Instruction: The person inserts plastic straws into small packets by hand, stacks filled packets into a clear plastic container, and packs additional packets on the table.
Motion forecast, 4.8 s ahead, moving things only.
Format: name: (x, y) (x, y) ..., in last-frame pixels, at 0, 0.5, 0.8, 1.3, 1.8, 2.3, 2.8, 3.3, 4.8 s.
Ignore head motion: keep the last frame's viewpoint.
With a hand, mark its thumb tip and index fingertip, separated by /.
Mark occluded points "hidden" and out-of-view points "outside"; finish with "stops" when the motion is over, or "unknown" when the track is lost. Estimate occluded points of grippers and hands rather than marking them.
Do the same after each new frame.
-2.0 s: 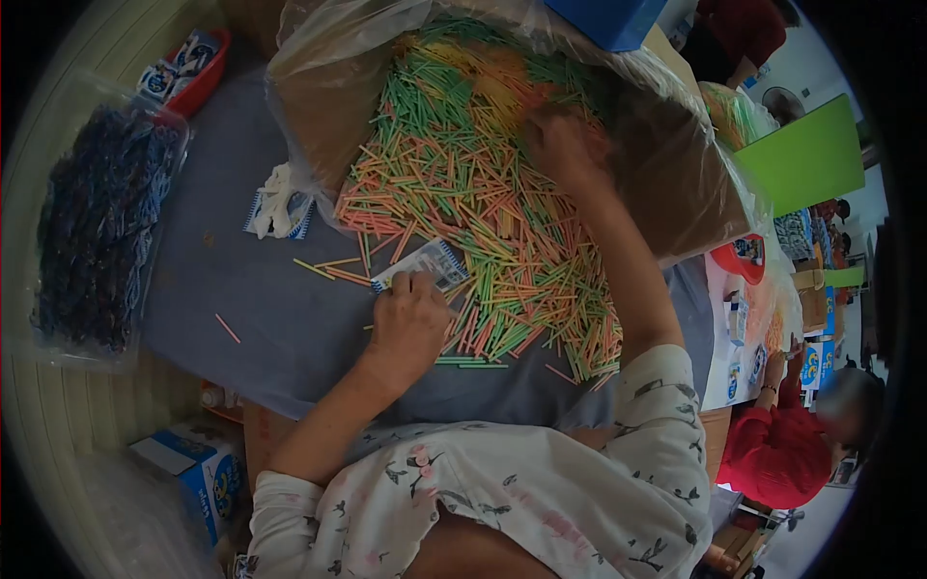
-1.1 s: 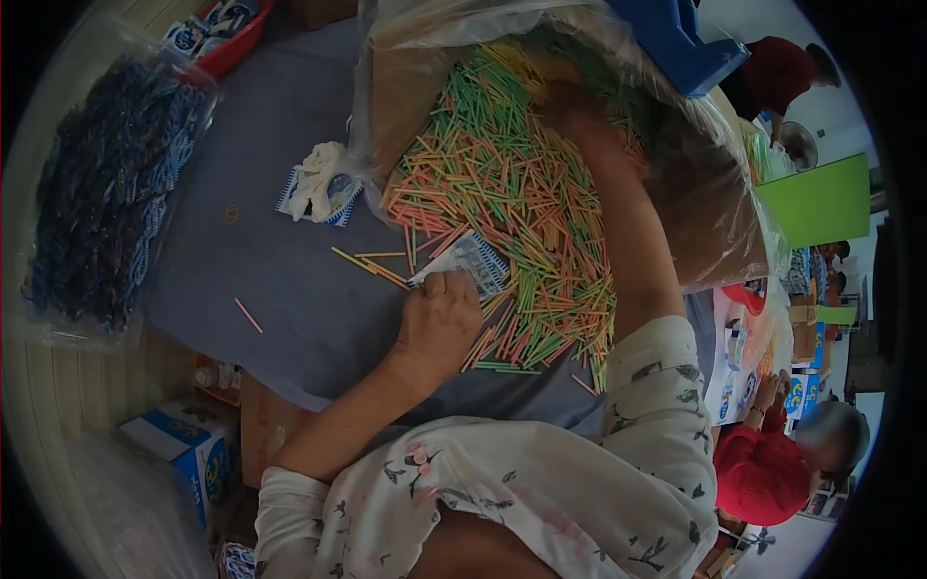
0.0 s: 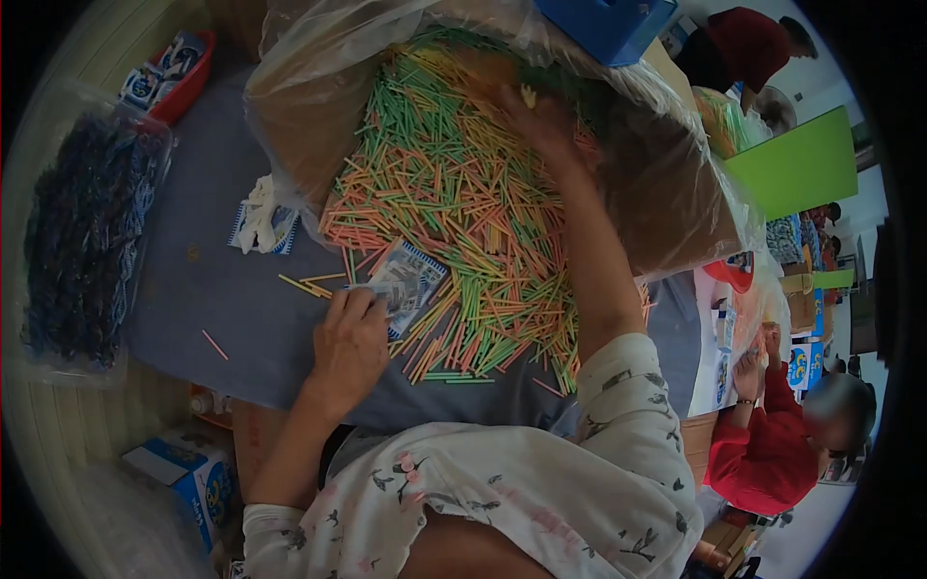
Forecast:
blue and white packet: (400, 285) (426, 216) (445, 220) (435, 209) (457, 176) (458, 177) (449, 183) (461, 169) (243, 320)
blue and white packet: hidden (404, 294) (404, 294) (404, 294) (404, 294) (404, 294) (404, 294) (404, 294) (414, 273)
bunch of yellow straws: (529, 97) (538, 157) (557, 164) (474, 170) (526, 144) (517, 146) (483, 153) hidden hidden
left hand: (379, 319)/(381, 311) (409, 243)/(400, 245) (429, 246)/(425, 241) (437, 226)/(438, 219) (447, 203)/(445, 193) (449, 206)/(450, 197) (454, 200)/(456, 186) (451, 198)/(455, 183) (414, 305)/(409, 304)
right hand: (492, 105)/(515, 102) (561, 114)/(474, 144) (545, 131)/(468, 161) (441, 163)/(406, 177) (529, 104)/(464, 136) (497, 118)/(446, 143) (440, 150)/(420, 148) (454, 148)/(427, 127) (441, 97)/(443, 79)

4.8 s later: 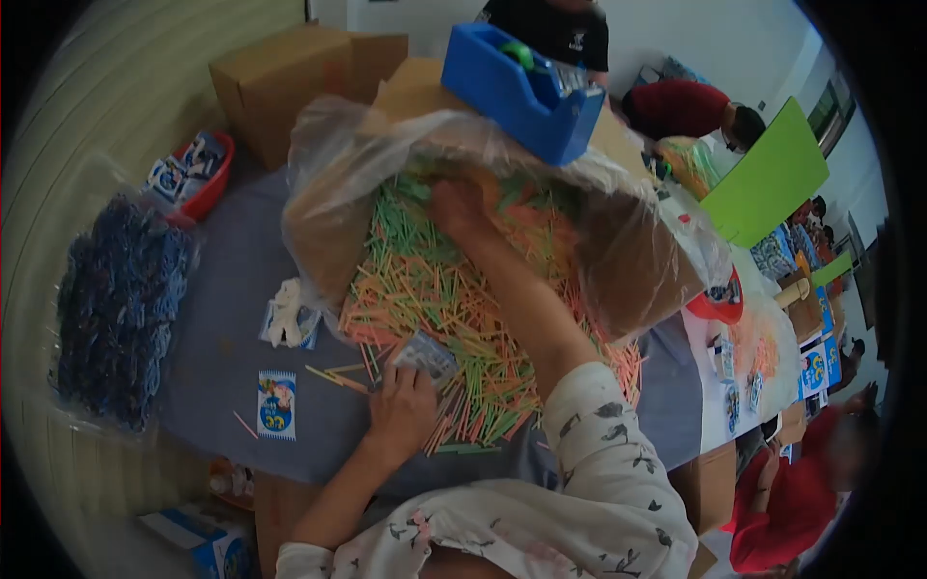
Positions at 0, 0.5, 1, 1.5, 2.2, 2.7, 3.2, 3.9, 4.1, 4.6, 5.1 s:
blue and white packet: (423, 360) (420, 367) (419, 366) (448, 348) (462, 348) (471, 325) (310, 398) (288, 406) stops
blue and white packet: hidden hidden hidden hidden hidden hidden (411, 372) (420, 358) stops
bunch of green straws: hidden (487, 199) (501, 282) (503, 318) (504, 345) (464, 325) hidden hidden hidden hidden hidden
bunch of green straws: hidden hidden hidden hidden hidden hidden hidden hidden hidden (460, 221) (493, 219)
left hand: (425, 387)/(420, 386) (410, 398)/(413, 394) (410, 400)/(416, 390) (434, 369)/(431, 359) (449, 368)/(447, 351) (460, 353)/(459, 334) (305, 405)/(304, 398) (426, 390)/(420, 380) (417, 390)/(417, 381) (418, 383)/(416, 385) (414, 388)/(414, 388)
right hand: (433, 205)/(433, 188) (459, 200)/(455, 196) (481, 268)/(455, 286) (515, 290)/(462, 309) (501, 348)/(454, 337) (462, 322)/(436, 294) (432, 243)/(436, 230) (434, 205)/(441, 184) (462, 199)/(472, 167) (447, 236)/(455, 221) (462, 226)/(453, 225)

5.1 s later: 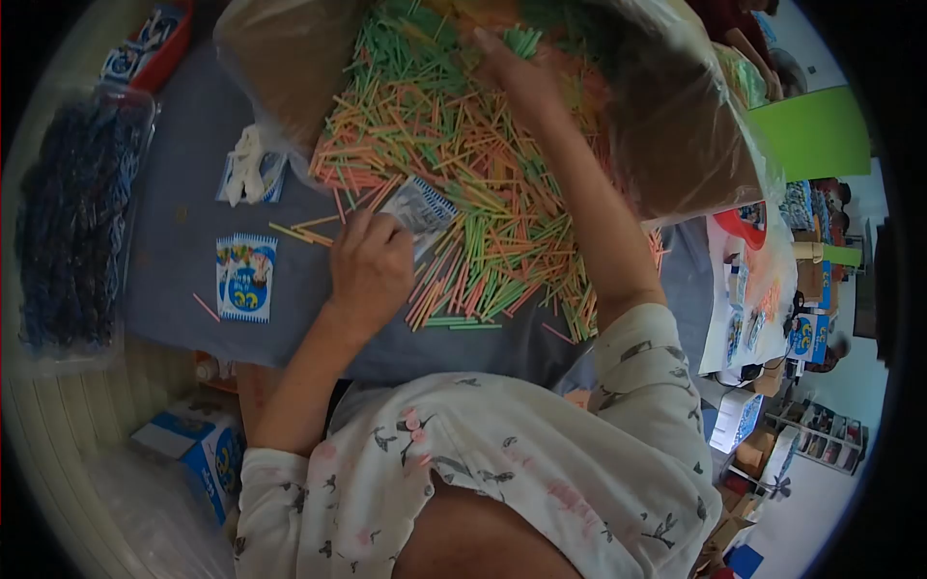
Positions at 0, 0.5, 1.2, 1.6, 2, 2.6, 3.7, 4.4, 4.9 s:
blue and white packet: (417, 213) (415, 216) (430, 208) (457, 196) (469, 201) (276, 264) (279, 243) stops
blue and white packet: hidden hidden hidden hidden hidden (404, 226) (406, 206) (439, 194) (420, 198)
bunch of green straws: (519, 43) (511, 117) (563, 156) (533, 176) (470, 201) hidden hidden hidden hidden
bunch of green straws: hidden hidden hidden hidden hidden hidden (503, 43) (495, 157) (452, 176)
left hand: (400, 246)/(400, 246) (399, 248)/(404, 237) (409, 228)/(400, 216) (440, 223)/(439, 207) (443, 231)/(444, 200) (251, 277)/(247, 261) (396, 227)/(392, 226) (422, 224)/(416, 205) (412, 225)/(405, 203)
right hand: (477, 46)/(464, 46) (466, 106)/(437, 123) (576, 125)/(481, 136) (555, 143)/(443, 175) (498, 173)/(424, 121) (445, 41)/(450, 44) (466, 41)/(453, 45) (446, 153)/(395, 153) (395, 190)/(371, 179)

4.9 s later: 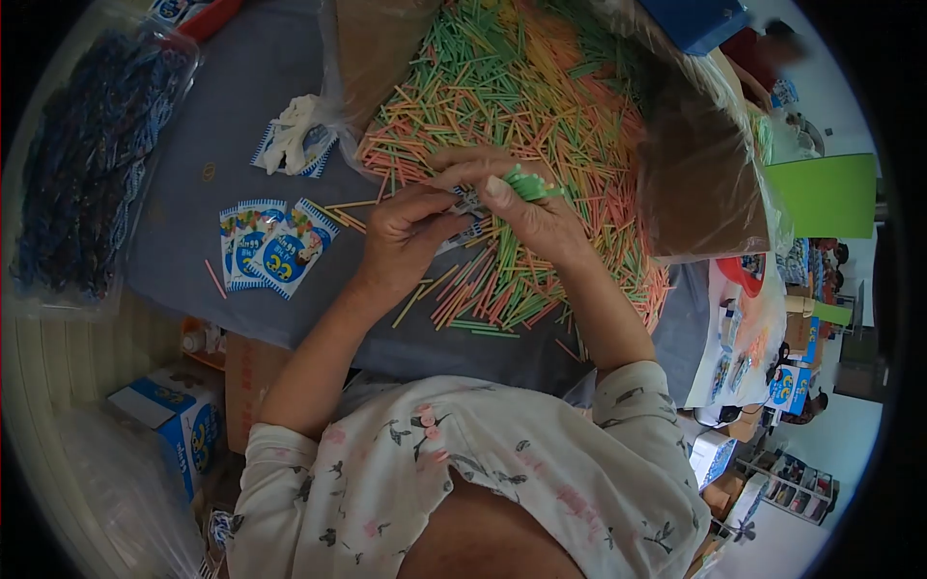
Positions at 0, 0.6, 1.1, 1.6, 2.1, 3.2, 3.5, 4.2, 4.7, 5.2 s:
blue and white packet: (469, 201) (334, 241) (281, 256) stops
blue and white packet: hidden (432, 226) (441, 211) (444, 214) (455, 216) (464, 189) (474, 164) (492, 168) (414, 173) (393, 238)
bunch of yellow straws: hidden hidden hidden (560, 47) (584, 74) (548, 153) (539, 148) hidden hidden hidden
left hand: (461, 226)/(460, 203) (308, 261)/(309, 243) (446, 260)/(448, 234) (442, 249)/(444, 239) (442, 233)/(442, 227) (450, 218)/(448, 198) (459, 206)/(455, 186) (469, 201)/(472, 176) (399, 213)/(392, 180) (367, 279)/(364, 254)
right hand: (478, 188)/(441, 174) (543, 129)/(529, 124) (539, 70)/(552, 69) (552, 65)/(563, 59) (552, 66)/(549, 73) (518, 142)/(455, 159) (489, 148)/(445, 147) (518, 122)/(468, 101) (473, 239)/(467, 221) (405, 324)/(387, 310)

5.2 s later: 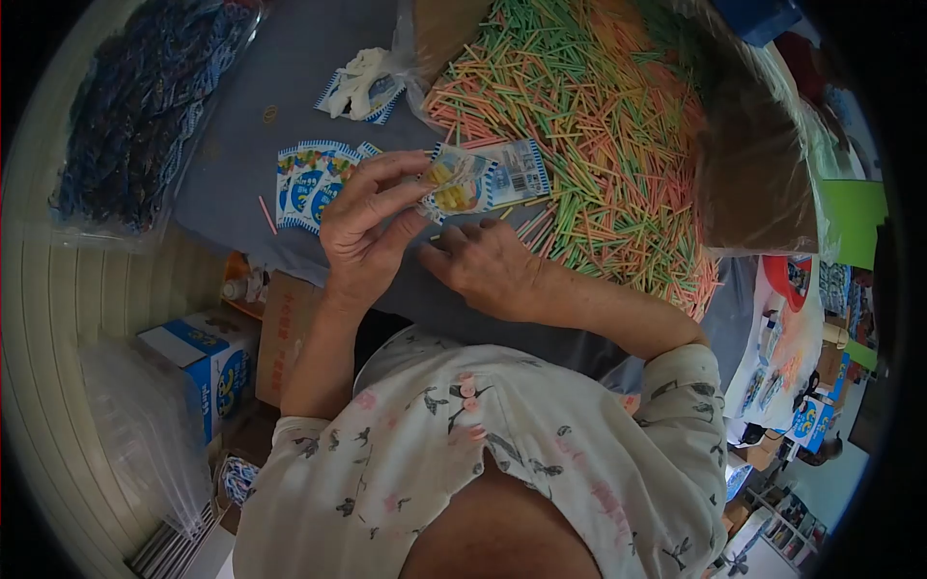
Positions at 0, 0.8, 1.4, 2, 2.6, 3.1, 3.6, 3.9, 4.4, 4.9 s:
blue and white packet: (456, 182) (458, 218) (476, 238) (362, 209) stops
blue and white packet: (508, 174) (508, 174) (508, 174) (508, 174) (511, 163) (535, 168) (540, 174) (535, 174) (516, 152) (533, 143)
bunch of green and yellow straws: hidden hidden hidden hidden hidden hidden hidden (585, 2) (609, 46) (665, 64)
left hand: (427, 215)/(428, 186) (422, 250)/(426, 221) (466, 250)/(465, 227) (463, 201)/(475, 173) (495, 202)/(496, 199) (501, 187)/(503, 180) (493, 186)/(506, 175) (489, 193)/(498, 186) (490, 172)/(485, 160) (511, 165)/(507, 149)
right hand: (456, 276)/(441, 259) (604, 195)/(586, 155) (502, 256)/(497, 224) (571, 19)/(577, 21) (519, 15)/(525, 15) (551, 24)/(550, 18) (566, 39)/(564, 35) (574, 15)/outside (579, 35)/(556, 44) (639, 53)/(624, 45)

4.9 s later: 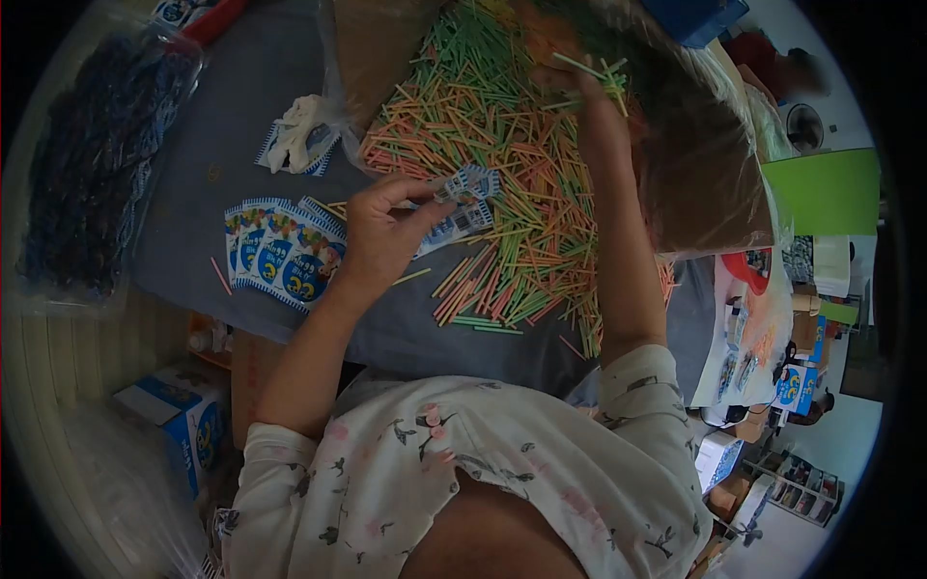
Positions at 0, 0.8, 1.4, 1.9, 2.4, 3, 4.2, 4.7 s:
blue and white packet: (466, 185) (523, 146) (518, 151) (546, 141) (458, 229) (267, 265) hidden hidden
bunch of green and yellow straws: (601, 80) (599, 124) (602, 134) (563, 134) hidden hidden hidden hidden
left hand: (447, 208)/(442, 193) (501, 174)/(495, 163) (502, 174)/(495, 161) (529, 169)/(525, 151) (456, 215)/(461, 213) (277, 290)/(262, 272) (202, 279)/(198, 268) (195, 279)/(182, 255)
right hand: (573, 72)/(558, 64) (580, 95)/(531, 94) (578, 96)/(526, 105) (611, 81)/(524, 71) (450, 250)/(432, 181) (317, 269)/(314, 261) (469, 273)/(458, 253) (509, 280)/(500, 260)

